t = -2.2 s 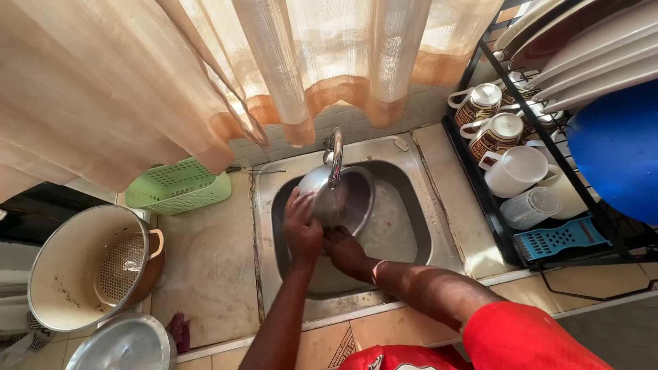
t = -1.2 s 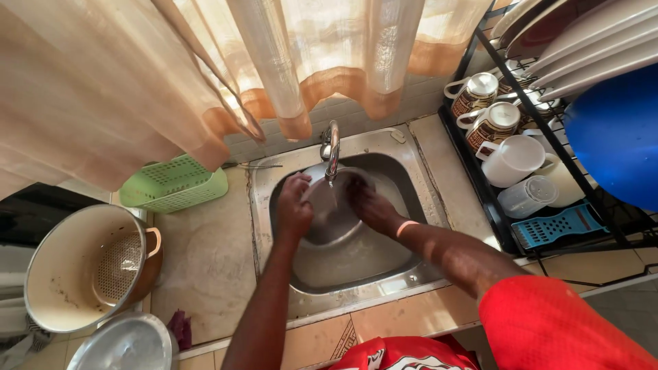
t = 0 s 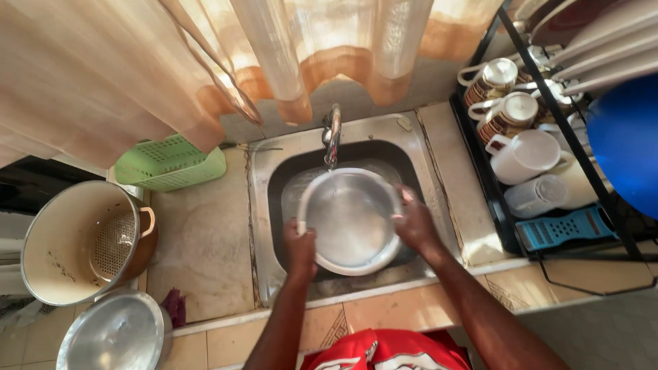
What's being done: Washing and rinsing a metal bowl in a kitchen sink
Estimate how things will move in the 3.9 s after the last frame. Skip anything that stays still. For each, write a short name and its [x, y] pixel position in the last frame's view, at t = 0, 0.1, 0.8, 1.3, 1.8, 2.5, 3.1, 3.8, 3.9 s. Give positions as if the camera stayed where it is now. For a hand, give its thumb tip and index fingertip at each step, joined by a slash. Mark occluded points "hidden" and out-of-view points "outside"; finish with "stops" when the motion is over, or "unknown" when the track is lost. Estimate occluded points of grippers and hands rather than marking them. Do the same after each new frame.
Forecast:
steel bowl with flat rim: [350, 221] [361, 215] [378, 208] [370, 209] [352, 221] [300, 214] [305, 197] [318, 214] [314, 211]
left hand: [313, 233]/[306, 223] [323, 224]/[318, 214] [351, 203]/[352, 196] [359, 202]/[350, 187] [308, 234]/[305, 204] [260, 234]/[245, 201] [274, 226]/[256, 192] [277, 220]/[280, 186] [275, 219]/[277, 184]
right hand: [393, 218]/[394, 185] [405, 212]/[404, 182] [345, 200]/[346, 197] [359, 198]/[355, 195] [387, 197]/[393, 186] [328, 189]/[329, 179] [337, 176]/[339, 179] [338, 180]/[338, 180] [327, 172]/[329, 173]

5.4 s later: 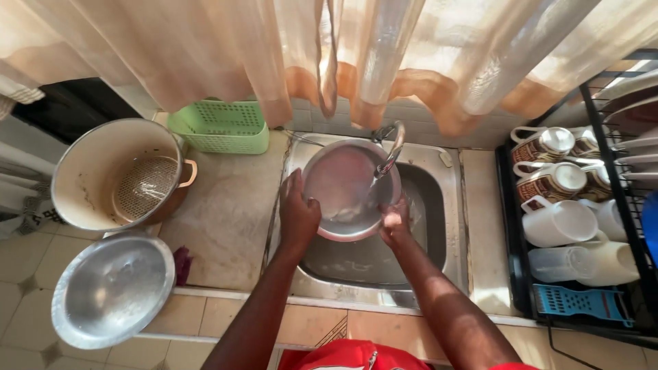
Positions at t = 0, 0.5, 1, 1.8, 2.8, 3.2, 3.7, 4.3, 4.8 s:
steel bowl with flat rim: [350, 191] [367, 205] [372, 212] [377, 211] [365, 204] [360, 223] [370, 219] [379, 206] [381, 200]
left hand: [311, 202]/[304, 172] [355, 183]/[357, 180] [360, 186]/[368, 211] [358, 191]/[365, 213] [337, 183]/[354, 207] [349, 203]/[353, 226] [333, 180]/[338, 191] [387, 176]/[380, 162] [381, 218]/[389, 197]
right hand: [377, 206]/[383, 200] [376, 237]/[369, 204] [366, 187]/[369, 174] [367, 178]/[377, 178] [339, 228]/[338, 201] [365, 187]/[362, 186] [407, 204]/[403, 192] [415, 188]/[400, 198] [400, 179]/[393, 185]

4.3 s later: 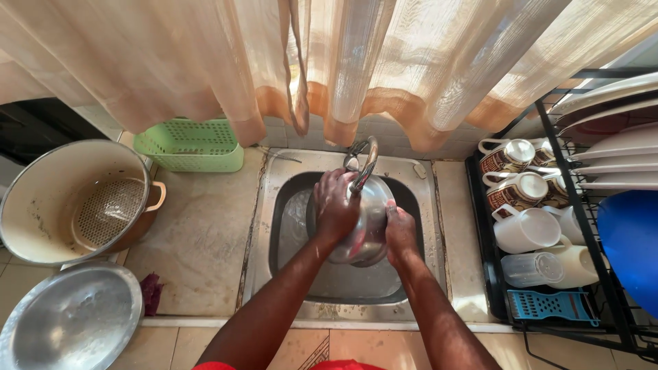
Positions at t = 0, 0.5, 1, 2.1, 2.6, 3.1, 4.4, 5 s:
steel bowl with flat rim: [355, 219] [357, 213] [347, 216] [353, 237] [370, 228] [355, 239] [362, 227] [341, 229]
left hand: [361, 189]/[354, 175] [357, 232]/[364, 210] [364, 201]/[359, 193] [345, 184]/[349, 187] [335, 212]/[331, 205] [361, 202]/[370, 196] [318, 194]/[325, 197] [292, 223]/[304, 224]
right hand: [389, 200]/[376, 210] [374, 191]/[368, 198] [362, 184]/[359, 196] [385, 211]/[372, 216] [399, 206]/[384, 211] [382, 214]/[370, 221] [401, 206]/[380, 214] [387, 198]/[383, 193]

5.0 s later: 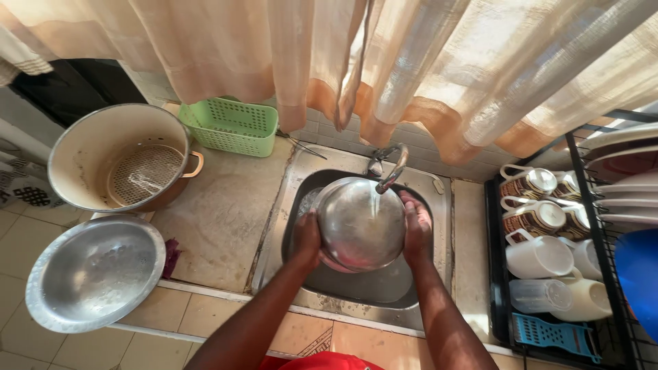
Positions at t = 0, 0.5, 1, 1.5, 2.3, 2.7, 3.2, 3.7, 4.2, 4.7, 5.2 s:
steel bowl with flat rim: [359, 224] [351, 206] [359, 226] [368, 221] [353, 217] [363, 229] [366, 231] [399, 229] [387, 222] [356, 212] [353, 211]
left hand: [313, 210]/[324, 215] [308, 223]/[317, 223] [322, 215]/[328, 218] [332, 206]/[346, 210] [304, 219]/[310, 225] [320, 203]/[324, 214] [332, 200]/[339, 207] [360, 210]/[367, 204] [347, 190]/[358, 195] [317, 194]/[320, 191] [310, 194]/[312, 205]
right hand: [409, 202]/[405, 197] [392, 216]/[390, 217] [379, 182]/[379, 194] [335, 219]/[336, 205] [397, 219]/[401, 204] [380, 187]/[378, 196] [410, 208]/[400, 211] [445, 220]/[437, 217] [403, 229]/[397, 221] [390, 201]/[373, 206] [399, 198]/[395, 196]

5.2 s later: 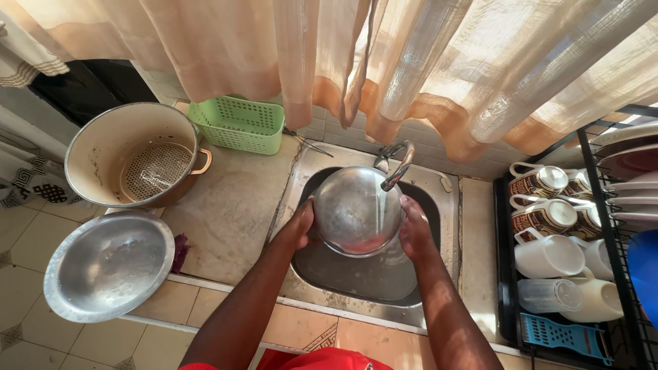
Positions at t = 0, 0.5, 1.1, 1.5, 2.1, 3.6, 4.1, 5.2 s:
steel bowl with flat rim: [358, 211] [371, 234] [359, 229] [358, 218] [366, 208] [375, 214] [375, 217] [346, 225]
left hand: [315, 193]/[317, 205] [332, 192]/[350, 207] [332, 210]/[336, 191] [325, 217]/[342, 186] [332, 220]/[338, 186] [341, 212]/[352, 185] [342, 211]/[357, 190] [311, 234]/[306, 202]
right hand: [404, 198]/[400, 196] [385, 249]/[392, 234] [365, 278]/[360, 272] [365, 260]/[361, 238] [340, 253]/[330, 240] [351, 251]/[340, 238] [358, 249]/[357, 241] [363, 257]/[362, 243]

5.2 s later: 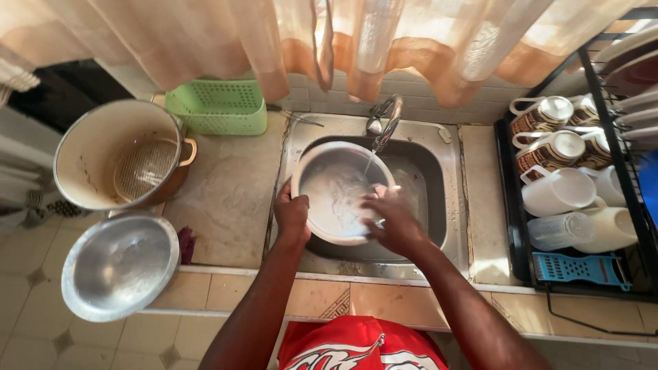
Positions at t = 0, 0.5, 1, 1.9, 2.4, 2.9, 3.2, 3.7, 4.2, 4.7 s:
steel bowl with flat rim: [342, 193] [354, 171] [370, 194] [382, 205] [368, 206] [352, 191] [329, 184] [325, 183] [323, 181] [331, 176]
left hand: [309, 208]/[299, 176] [319, 190]/[305, 164] [329, 207]/[321, 181] [311, 220]/[316, 207] [261, 257]/[277, 255] [199, 287]/[219, 278] [171, 306]/[193, 292] [175, 307]/[197, 294] [177, 313]/[199, 304] [188, 310]/[208, 301]
right hand: [364, 222]/[362, 208] [378, 228]/[384, 200] [394, 240]/[401, 233] [391, 237]/[402, 222] [409, 196]/[412, 214] [399, 186]/[389, 190] [370, 200]/[356, 180] [359, 204]/[347, 182] [358, 205]/[347, 183] [365, 209]/[356, 189]

